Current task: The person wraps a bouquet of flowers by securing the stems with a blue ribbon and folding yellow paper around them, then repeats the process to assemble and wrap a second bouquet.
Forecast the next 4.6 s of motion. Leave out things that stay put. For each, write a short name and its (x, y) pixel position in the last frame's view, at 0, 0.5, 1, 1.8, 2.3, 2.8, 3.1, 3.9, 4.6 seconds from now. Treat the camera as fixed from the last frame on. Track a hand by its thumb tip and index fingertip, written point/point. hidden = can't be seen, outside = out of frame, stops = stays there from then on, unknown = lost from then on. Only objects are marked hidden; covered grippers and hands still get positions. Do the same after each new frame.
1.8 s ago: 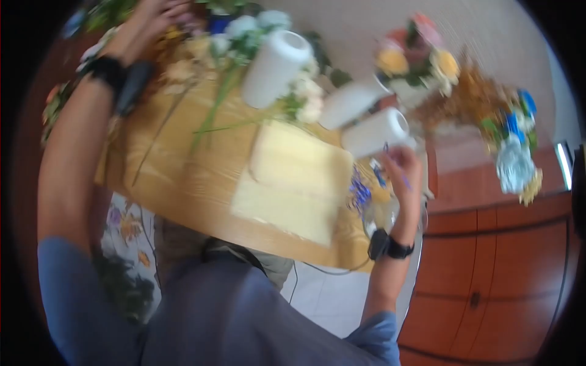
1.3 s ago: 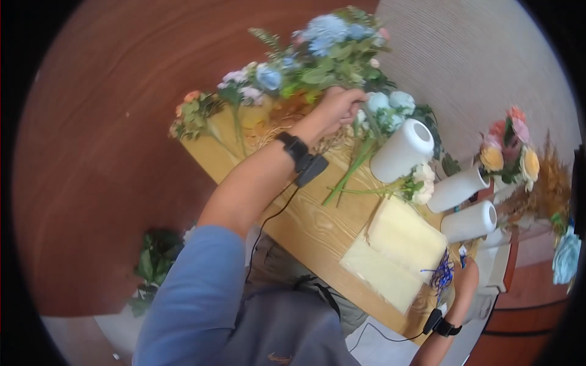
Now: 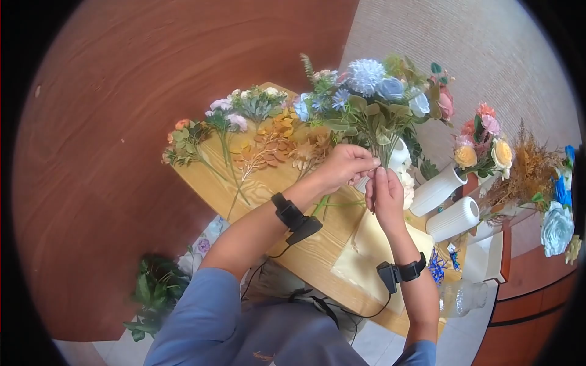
blue flower bunch: (372, 101) (377, 78) (374, 73) (360, 58) (345, 46) (385, 50) (395, 52) (419, 67) (348, 75)
white flower sprig: hidden hidden hidden (278, 93) (239, 75) (229, 98) (229, 98) (255, 127) (254, 133)
peach rosebud sprig: hidden hidden hidden hidden (311, 86) (321, 81) (331, 81) (332, 84) (275, 97)
pink flower sprig: (440, 101) (439, 75) (439, 66) hidden hidden hidden (356, 45) (386, 49) (346, 66)
left hand: (377, 161)/(373, 169) (357, 148)/(358, 155) (348, 152)/(350, 157) (290, 143)/(295, 146) (244, 128)/(251, 131) (232, 136)/(233, 142) (232, 139)/(232, 141) (253, 162)/(242, 167) (304, 138)/(314, 140)
right hand: (380, 168)/(369, 178) (397, 149)/(388, 163) (397, 140)/(389, 151) (368, 113)/(360, 128) (330, 109)/(342, 115) (353, 105)/(367, 110) (366, 109)/(381, 115) (374, 125)/(388, 133) (316, 148)/(330, 154)

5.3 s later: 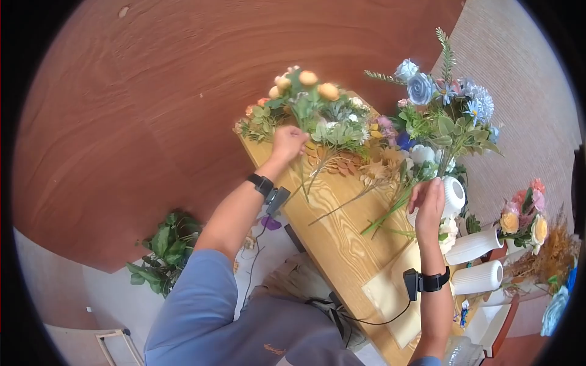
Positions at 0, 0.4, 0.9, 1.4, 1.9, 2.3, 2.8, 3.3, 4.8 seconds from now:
blue flower bunch: (453, 119) (465, 123) (438, 119) (474, 134) (484, 139) (477, 136) (454, 147) (415, 140) (338, 107)
peach rosebud sprig: (306, 99) (295, 115) stops
pink flower sprig: (409, 114) (419, 109) (405, 115) (374, 115) (365, 124) (374, 119) (371, 131) (363, 125) (363, 125)
left hand: (309, 135)/(305, 139) (294, 142)/(291, 147) (418, 177)/(417, 187) (388, 171)/(385, 179) (355, 164)/(344, 167) (367, 160)/(359, 163) (365, 169)/(358, 166) (411, 189)/(417, 189) (331, 120)/(323, 119)
right hand: (437, 178)/(424, 187) (444, 182)/(428, 188) (422, 179)/(406, 186) (449, 181)/(431, 183) (462, 188)/(445, 190) (457, 191)/(442, 194) (445, 195)/(434, 196) (411, 197)/(403, 202) (431, 254)/(431, 264)

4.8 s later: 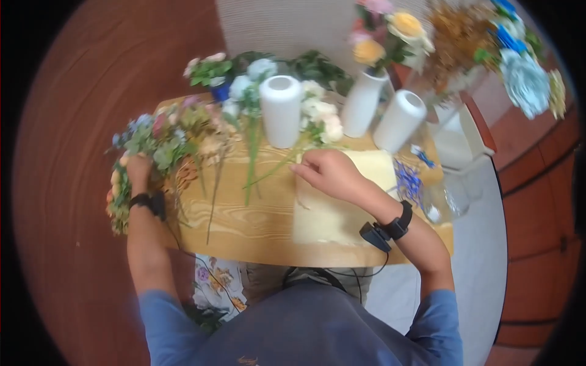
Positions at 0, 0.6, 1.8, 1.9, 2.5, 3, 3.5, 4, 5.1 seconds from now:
yellow and pink rose bouquet: (386, 38) (386, 38) (388, 39) (392, 40) (389, 34) (381, 27) outside outside outside
yellow paper stem wrap: hidden hidden hidden hidden hidden hidden (368, 56) (344, 48) (326, 30)
blue ribbon: hidden hidden hidden hidden hidden hidden (362, 59) (338, 38) (314, 17)
left hand: (148, 155)/(145, 159) (213, 82)/(212, 82) (387, 70)/(376, 60) (386, 69)/(376, 57) (373, 56)/(366, 44) (364, 53)/(358, 44) (362, 22)/(354, 12) outside outside
right hand: (297, 168)/(313, 173) (368, 168)/(375, 171) (356, 194)/(361, 183) (356, 193)/(362, 182) (356, 195)/(360, 183) (358, 187)/(362, 176) (361, 150)/(367, 135) (352, 150)/(361, 131) (356, 87)/(373, 63)

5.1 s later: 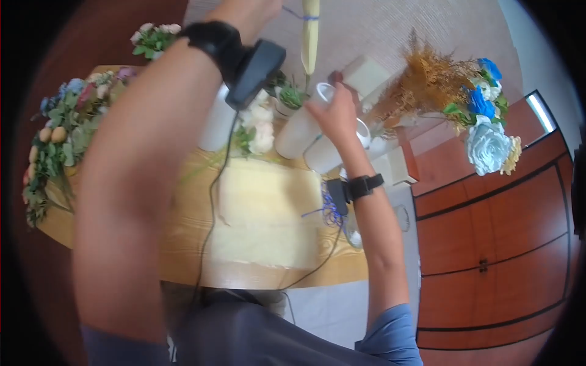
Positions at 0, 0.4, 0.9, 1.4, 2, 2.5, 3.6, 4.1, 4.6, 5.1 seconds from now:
yellow and pink rose bouquet: outside outside outside outside outside outside (273, 2) (255, 14) (255, 7) (278, 9)
yellow paper stem wrap: (310, 35) (285, 50) (275, 63) (296, 80) (313, 79) (302, 84) (286, 101) (280, 102) (276, 107) (294, 119)
blue ribbon: (306, 16) (279, 36) (269, 47) (291, 75) (312, 84) (299, 90) (286, 107) (278, 116) (275, 114) (288, 124)
left hand: outside outside outside (274, 7)/outside (298, 88)/(288, 99) (286, 93)/(278, 99) (276, 100)/(274, 113) (279, 112)/(273, 123) (264, 116)/(265, 120) (267, 117)/(275, 114)
right hand: (310, 102)/(337, 83) (321, 93)/(338, 92) (319, 103)/(339, 90) (285, 96)/(284, 94) (317, 98)/(295, 115) (308, 103)/(287, 122) (285, 118)/(276, 127) (279, 123)/(282, 129) (279, 126)/(271, 136) (296, 136)/(288, 142)

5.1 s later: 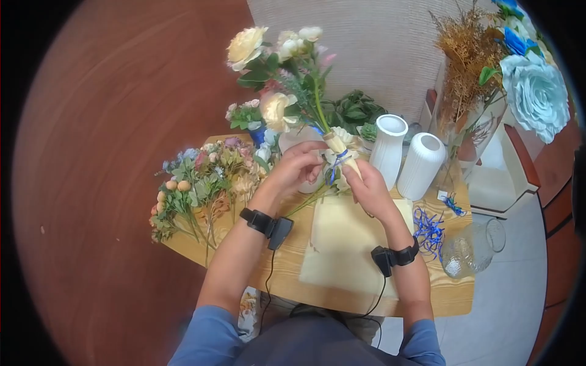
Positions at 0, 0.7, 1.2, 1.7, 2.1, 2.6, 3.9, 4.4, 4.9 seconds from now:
yellow and pink rose bouquet: (286, 78) (283, 86) (282, 94) (288, 91) (285, 89) (290, 91) (288, 80) (296, 77) (256, 91)
yellow paper stem wrap: (342, 154) (348, 154) (345, 157) (345, 154) (341, 156) (346, 154) (341, 153) (347, 150) (331, 163)
blue ribbon: (339, 159) (346, 156) (340, 159) (341, 157) (336, 161) (339, 157) (354, 168) (305, 166) (388, 116)
left hand: (319, 158)/(327, 154) (337, 158)/(339, 163) (331, 147)/(331, 146) (325, 149)/(320, 158) (329, 153)/(331, 154) (333, 152)/(333, 152) (340, 170)/(339, 164) (308, 142)/(312, 140) (374, 93)/(379, 94)
right hand: (345, 168)/(347, 174) (350, 167)/(357, 171) (346, 169)/(356, 174) (348, 168)/(353, 171) (344, 170)/(346, 175) (347, 168)/(354, 171) (345, 168)/(347, 171) (351, 164)/(352, 172) (335, 179)/(342, 179)

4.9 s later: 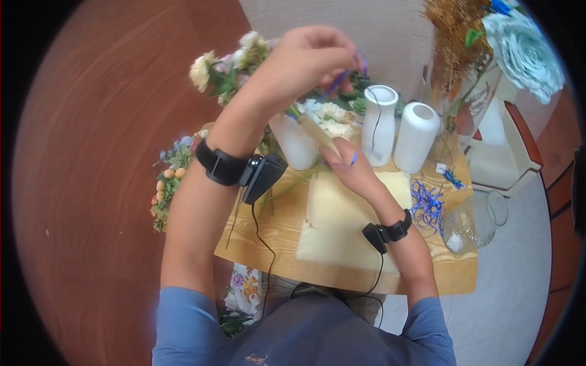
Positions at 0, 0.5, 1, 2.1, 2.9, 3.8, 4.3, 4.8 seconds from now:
yellow and pink rose bouquet: (238, 71) (252, 82) (248, 74) (248, 70) (218, 71) (222, 76) (220, 72) (211, 79)
yellow paper stem wrap: (318, 135) (312, 134) (307, 132) (317, 144) (304, 136) (317, 122) (302, 138) (296, 143)
blue ribbon: (363, 78) (462, 147) hidden hidden hidden hidden hidden hidden
left hand: (345, 56)/(351, 57) (456, 113)/(450, 108) (440, 137)/(443, 120) (291, 113)/(297, 110) (270, 98)/(286, 95) (271, 110)/(284, 108) (265, 103)/(281, 102) (262, 106)/(274, 104)
right hand: (322, 151)/(331, 151) (324, 165)/(323, 162) (324, 162)/(317, 146) (328, 138)/(311, 152) (330, 155)/(316, 157) (339, 133)/(324, 150) (327, 145)/(322, 142) (331, 147)/(317, 141)

